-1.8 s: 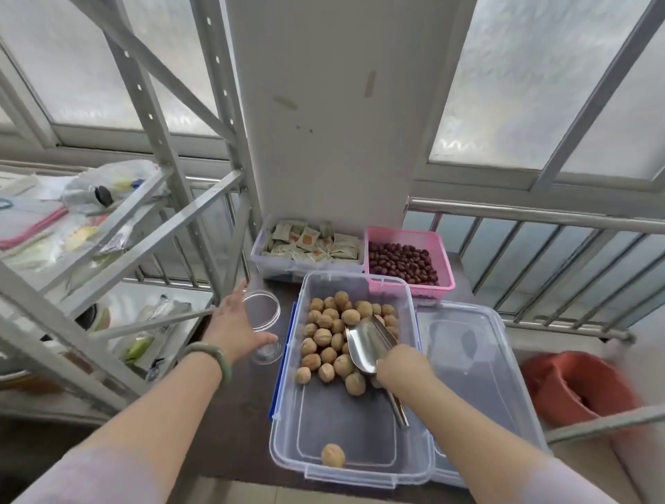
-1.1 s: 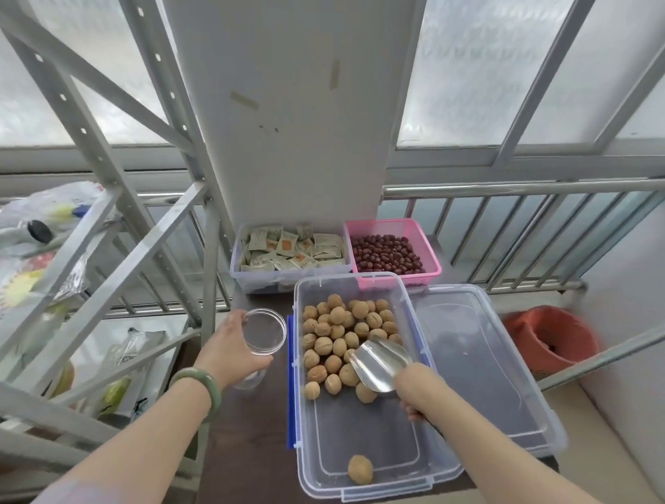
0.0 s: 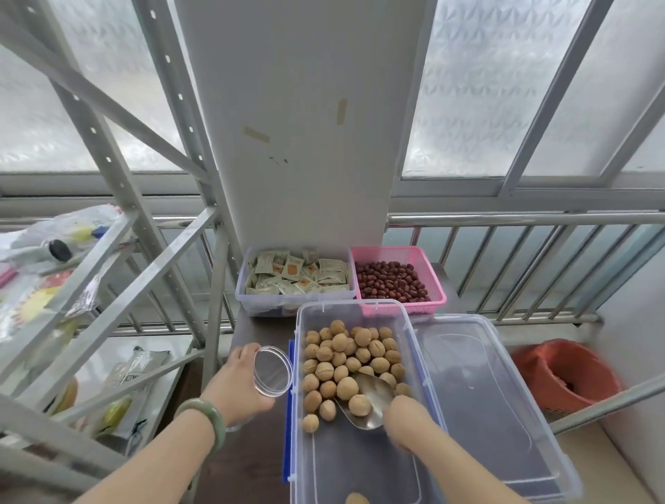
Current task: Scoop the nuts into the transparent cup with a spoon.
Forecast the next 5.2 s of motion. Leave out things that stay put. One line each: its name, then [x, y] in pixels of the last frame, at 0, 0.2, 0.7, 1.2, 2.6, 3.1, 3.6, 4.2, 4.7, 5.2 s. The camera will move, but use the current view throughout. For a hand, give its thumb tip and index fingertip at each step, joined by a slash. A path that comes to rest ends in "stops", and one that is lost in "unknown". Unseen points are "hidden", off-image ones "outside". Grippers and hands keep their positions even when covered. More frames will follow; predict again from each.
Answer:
transparent plastic cup: [263, 379] [263, 379] [268, 372] [274, 361] [273, 372] [275, 371] stops
metal scoop: [369, 403] [360, 394] [361, 369] [337, 344] [379, 410] [368, 390] [358, 373] [348, 354] [332, 352] [378, 374]
left hand: [276, 395]/[263, 344] [275, 396]/[263, 342] [286, 388]/[269, 330] [302, 379]/[277, 317] [294, 390]/[277, 332] [297, 386]/[277, 329] [296, 388]/[275, 329] [301, 382]/[278, 328] [296, 383]/[278, 326] [291, 391]/[278, 336]
right hand: [404, 439]/[404, 429] [386, 425]/[389, 423] [386, 385]/[378, 384] [364, 339]/[367, 346] [427, 445]/[426, 436] unknown

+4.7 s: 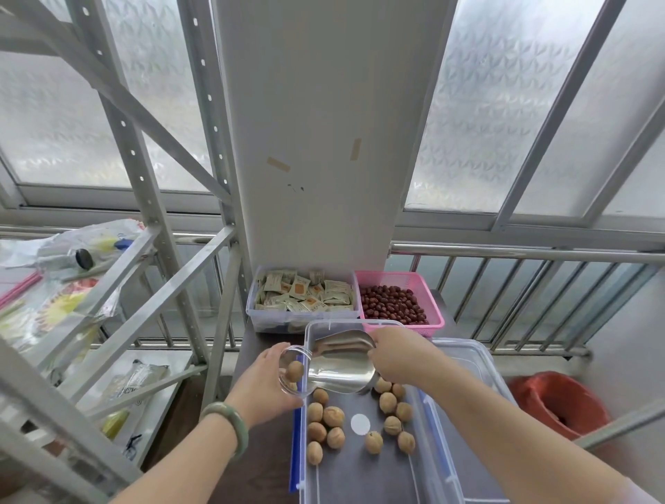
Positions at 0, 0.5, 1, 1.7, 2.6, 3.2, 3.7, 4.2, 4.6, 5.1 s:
transparent plastic cup: [290, 377] [291, 378] [290, 380] [291, 372] [284, 403] [284, 389] [284, 389] [284, 390] [283, 391] [279, 388]
metal scoop: [344, 363] [384, 387] [387, 415] [358, 383] [366, 388] [341, 371] [352, 360] [405, 433] [370, 430] [342, 409]
left hand: [309, 391]/[293, 338] [305, 399]/[292, 348] [301, 403]/[292, 351] [307, 394]/[295, 343] [299, 428]/[284, 367] [301, 414]/[282, 352] [300, 411]/[280, 353] [299, 416]/[280, 358] [298, 416]/[281, 358] [297, 408]/[277, 352]
right hand: [379, 349]/[376, 348] [418, 378]/[417, 374] [422, 430]/[422, 430] [374, 389]/[381, 374] [401, 402]/[385, 389] [372, 357]/[366, 358] [389, 346]/[386, 350] [429, 415]/[426, 412] [402, 434]/[402, 428] [365, 409]/[358, 398]

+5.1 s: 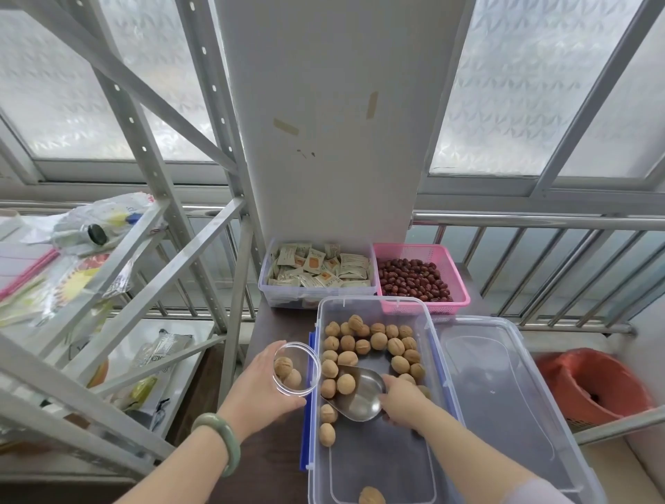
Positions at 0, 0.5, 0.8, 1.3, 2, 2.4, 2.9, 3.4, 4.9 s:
transparent plastic cup: [293, 374] [306, 368] [299, 371] [297, 375] [296, 379] [294, 384] stops
metal scoop: [361, 395] [373, 370] [371, 355] [348, 364] [390, 369] [383, 396] [372, 371] [367, 364] [352, 367]
left hand: [311, 396]/[292, 336] [321, 395]/[302, 332] [314, 401]/[296, 339] [311, 403]/[293, 336] [312, 407]/[292, 343] [310, 408]/[291, 346] [311, 405]/[291, 343] [313, 407]/[293, 343] [308, 412]/[291, 348]
right hand: [386, 397]/[378, 384] [402, 385]/[392, 365] [411, 359]/[386, 345] [382, 337]/[372, 329] [426, 370]/[420, 366] [408, 418]/[412, 431] [382, 381]/[389, 380] [383, 382]/[387, 369] [385, 352]/[372, 342]

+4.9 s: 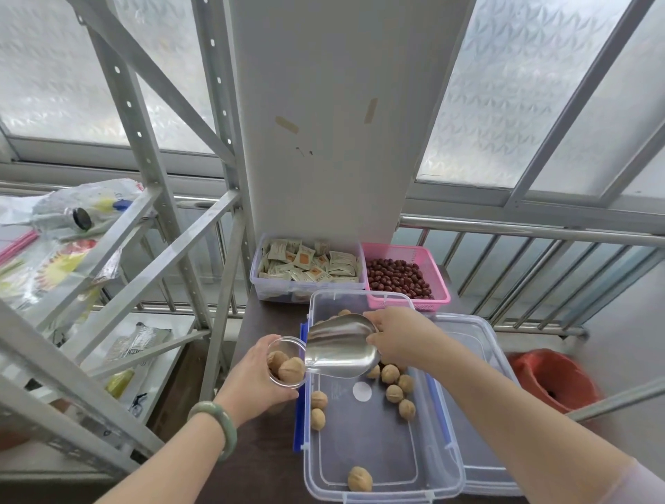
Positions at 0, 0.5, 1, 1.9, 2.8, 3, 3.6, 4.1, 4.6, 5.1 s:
transparent plastic cup: [286, 367] [284, 371] [284, 369] [285, 369] [288, 355] [289, 356] [283, 357] [280, 350] stops
metal scoop: [343, 347] [400, 386] [383, 368] [346, 353] [342, 338] [333, 337] [342, 335] [369, 341] [363, 373] [361, 381]
left hand: [300, 391]/[282, 332] [299, 394]/[281, 336] [299, 389]/[282, 335] [302, 386]/[282, 330] [304, 377]/[285, 322] [304, 379]/[287, 324] [301, 377]/[277, 324] [298, 363]/[269, 320] [299, 358]/[265, 319] [288, 321]/[260, 288]
right hand: [374, 332]/[361, 324] [448, 399]/[448, 405] [405, 371]/[406, 368] [369, 365]/[364, 344] [378, 334]/[356, 326] [368, 324]/[350, 314] [382, 324]/[366, 320] [404, 347]/[388, 338] [381, 399]/[379, 372] [396, 378]/[387, 351]

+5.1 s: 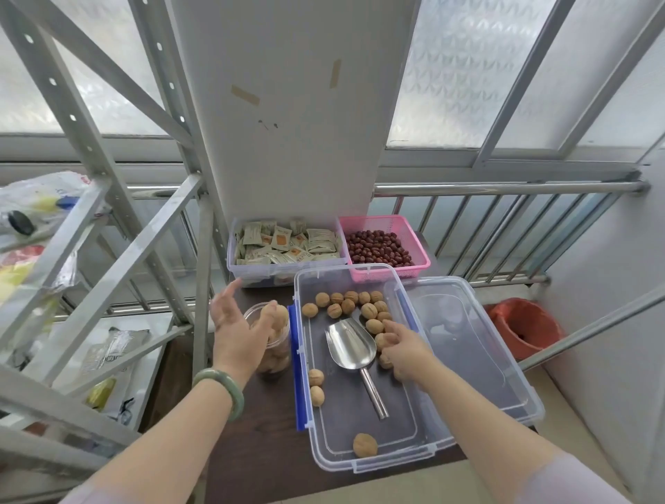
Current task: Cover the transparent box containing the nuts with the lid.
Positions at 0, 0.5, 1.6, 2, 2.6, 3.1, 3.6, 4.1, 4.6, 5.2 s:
transparent box lid: [459, 351] [462, 353] [468, 361] [500, 351] [397, 325] [363, 357] [364, 356] [372, 353] stops
left hand: [276, 306]/[242, 276] [392, 323]/[396, 302] [460, 375]/[426, 356] [482, 345]/[444, 340] [375, 316]/[348, 311] [322, 348]/[316, 348] [327, 350]/[320, 347] [340, 348]/[304, 352] [339, 345]/[324, 355] [333, 345]/[316, 356]
right hand: [389, 346]/[377, 321] [491, 331]/[493, 308] [524, 363]/[517, 358] [562, 357]/[551, 354] [460, 310]/[471, 326] [416, 332]/[421, 341] [413, 335]/[418, 340] [422, 330]/[446, 320] [421, 334]/[425, 333] [423, 333]/[427, 332]

